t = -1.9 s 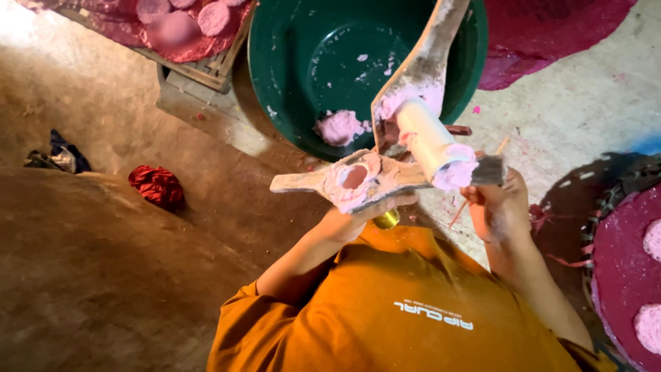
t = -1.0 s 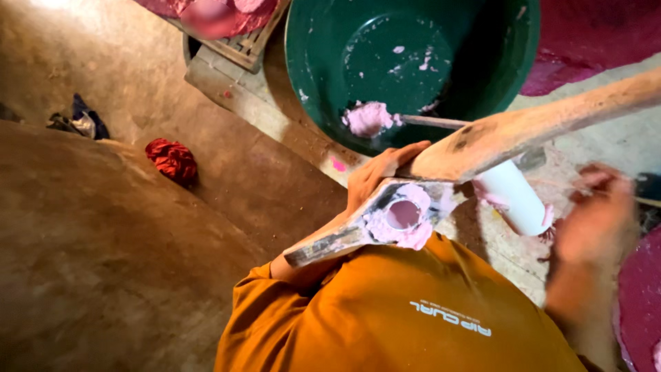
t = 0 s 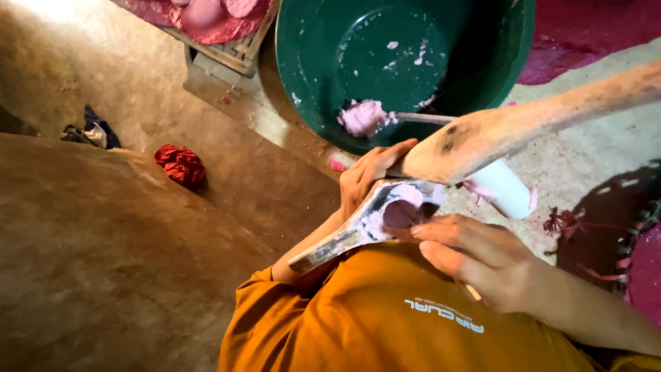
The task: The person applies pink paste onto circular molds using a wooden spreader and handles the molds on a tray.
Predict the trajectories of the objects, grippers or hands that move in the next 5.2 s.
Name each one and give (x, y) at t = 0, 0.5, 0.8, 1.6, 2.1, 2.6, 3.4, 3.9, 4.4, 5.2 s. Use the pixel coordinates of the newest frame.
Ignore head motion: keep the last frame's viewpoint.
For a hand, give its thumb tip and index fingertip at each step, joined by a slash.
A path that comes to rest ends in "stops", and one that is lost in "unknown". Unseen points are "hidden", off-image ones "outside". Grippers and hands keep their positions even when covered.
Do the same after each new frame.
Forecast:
wooden dough press with white plunger and brass cylinder: (413, 185) (413, 180) (413, 182) (413, 182) (417, 184) (420, 185) (417, 178) (416, 178) (415, 179) (399, 143)
thin bamboo skewer: (440, 254) (432, 260) (441, 253) (435, 258) (430, 256) (423, 265) (432, 259) (431, 253) (427, 256) (548, 194)
left hand: (412, 181)/(403, 146) (414, 183)/(401, 137) (411, 176)/(403, 141) (411, 177)/(405, 139) (419, 184)/(411, 165) (416, 180)/(413, 141) (414, 182)/(409, 154) (413, 177)/(408, 147) (414, 180)/(409, 156) (395, 186)/(408, 162)
right hand: (441, 261)/(430, 245) (426, 253)/(428, 250) (441, 255)/(429, 246) (432, 258)/(429, 249) (431, 258)/(419, 245) (424, 263)/(419, 254) (419, 254)/(426, 254) (429, 256)/(429, 247) (428, 257)/(423, 248) (580, 197)/(589, 203)

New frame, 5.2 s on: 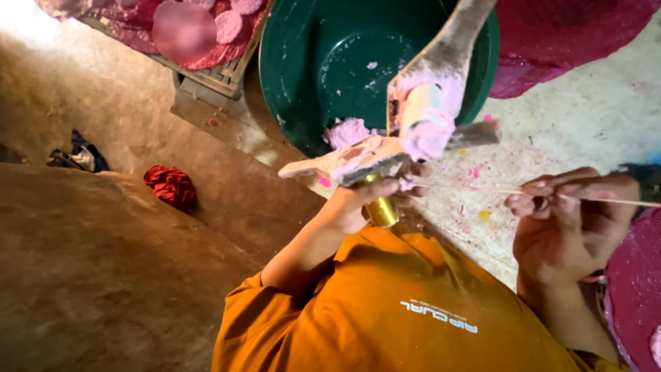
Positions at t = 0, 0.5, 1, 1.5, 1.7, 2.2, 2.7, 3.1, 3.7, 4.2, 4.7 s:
wooden dough press with white plunger and brass cylinder: (393, 148) (394, 164) (401, 177) (403, 179) (402, 178) (402, 178) (409, 185) (403, 178) (406, 186) (406, 186) (406, 180)
thin bamboo skewer: (537, 193) (479, 254) (422, 259) (420, 251) (418, 251) (407, 248) (422, 257) (430, 268) (422, 265) (422, 262) (416, 251)
left hand: (389, 190)/(402, 166) (393, 168)/(383, 136) (401, 174)/(394, 135) (403, 176)/(396, 136) (403, 176)/(396, 135) (405, 183)/(395, 137) (409, 185)/(405, 156) (404, 184)/(394, 142) (406, 174)/(397, 138) (409, 182)/(399, 140) (405, 172)/(399, 134)
right hand: (567, 195)/(576, 200) (539, 286)/(551, 273) (415, 260)/(420, 258) (411, 244)/(417, 240) (410, 244)/(415, 241) (410, 242)/(406, 241) (413, 245)/(420, 248) (423, 264)/(433, 272) (416, 259)/(420, 256) (411, 257)/(420, 257) (411, 253)/(409, 243)

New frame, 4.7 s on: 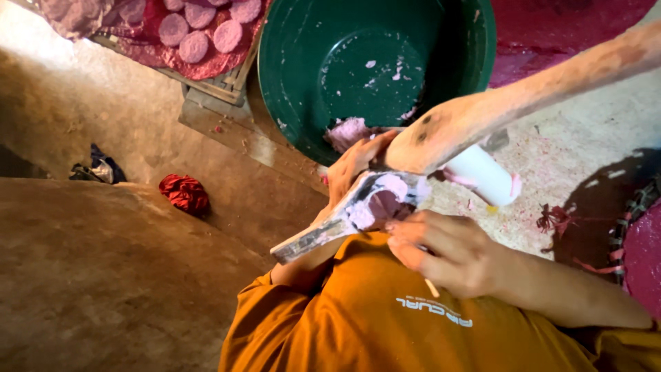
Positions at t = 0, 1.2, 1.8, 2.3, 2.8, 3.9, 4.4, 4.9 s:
left hand: (396, 171)/(386, 132) (399, 189)/(390, 147) (395, 181)/(382, 136) (397, 182)/(381, 135) (398, 189)/(378, 135) (400, 184)/(381, 137) stops

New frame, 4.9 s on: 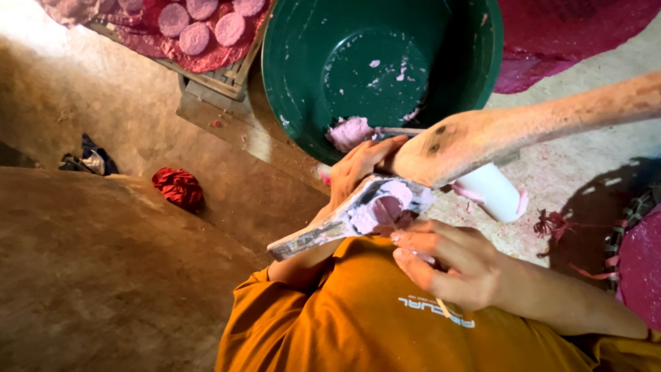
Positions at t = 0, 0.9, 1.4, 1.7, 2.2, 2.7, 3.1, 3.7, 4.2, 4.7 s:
wooden dough press with white plunger and brass cylinder: (400, 183) (404, 183) (400, 178) (397, 178) (401, 179) (401, 179) (405, 183) (351, 117) (361, 82) (360, 81)
thin bamboo skewer: (415, 261) (415, 257) (424, 257) (432, 260) (423, 259) (422, 258) (417, 261) (493, 237) (511, 168) (525, 162)
left hand: (408, 185)/(396, 138) (407, 194)/(399, 157) (407, 171)/(399, 129) (412, 198)/(390, 138) (408, 179)/(393, 135) (411, 181)/(396, 134) (409, 182)/(402, 136) (366, 137)/(361, 92) (365, 149)/(402, 90) (364, 150)/(400, 93)
right hand: (405, 258)/(408, 254) (403, 251)/(405, 244) (409, 235)/(405, 226) (418, 243)/(412, 227) (414, 249)/(408, 229) (412, 246)/(408, 229) (410, 246)/(405, 230) (538, 273)/(552, 242) (554, 157)/(557, 167) (558, 158)/(571, 164)

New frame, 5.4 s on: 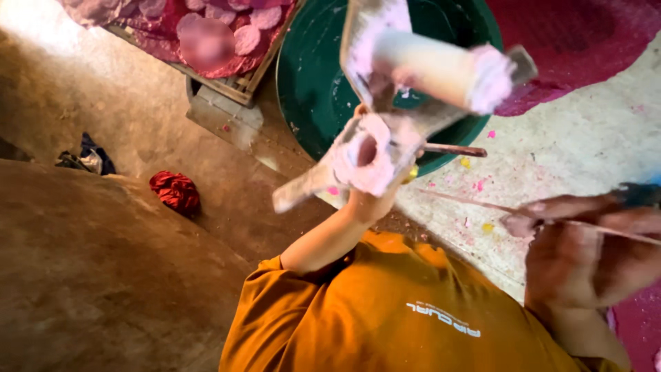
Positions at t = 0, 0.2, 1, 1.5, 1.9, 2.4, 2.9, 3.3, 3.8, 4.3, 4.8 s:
wooden dough press with white plunger and brass cylinder: (382, 119) (411, 149) (411, 187) stops
thin bamboo skewer: (542, 218) (539, 222) (432, 272) (432, 266) (429, 264) (425, 265) (424, 272) (425, 271) stops
left hand: (414, 150)/(405, 109) (416, 155)/(402, 115) (396, 173)/(402, 139) (413, 170)/(407, 139) (412, 168)/(406, 139) (415, 168)/(408, 137) (414, 158)/(407, 136) (419, 164)/(410, 134) (419, 169)/(413, 137) stops
right hand: (589, 218)/(607, 214) (568, 248)/(591, 245) (429, 262)/(434, 269) (426, 250)/(432, 257) (423, 245)/(429, 256) (420, 243)/(423, 258) (419, 256)/(422, 266) (420, 257)/(424, 262) (419, 249)/(422, 259) (422, 247)/(425, 257) (418, 244)/(427, 255)

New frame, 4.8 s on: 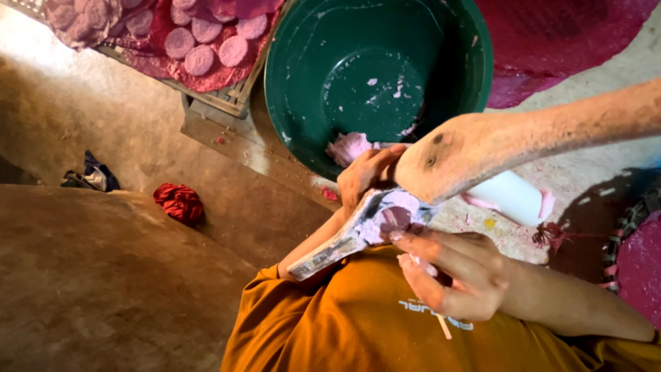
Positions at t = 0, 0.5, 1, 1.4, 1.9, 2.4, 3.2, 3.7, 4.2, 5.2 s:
thin bamboo skewer: (418, 275) (418, 274) (418, 272) (420, 267) (432, 275) (429, 272) (428, 270) (428, 262) (432, 271) (429, 276)
left hand: (403, 175)/(396, 147) (401, 167)/(391, 143) (401, 176)/(392, 145) (400, 172)/(397, 143) (393, 172)/(391, 143) (400, 169)/(399, 146) (404, 169)/(399, 145) (405, 175)/(396, 144) (388, 180)/(393, 149) (406, 182)/(394, 150)
right hand: (408, 253)/(416, 263) (412, 255)/(417, 266) (410, 250)/(418, 261) (402, 250)/(408, 258) (414, 250)/(424, 254) (411, 245)/(420, 253) (413, 251)/(417, 250) (412, 239)/(411, 237) (421, 250)/(410, 230) (411, 248)/(407, 240)

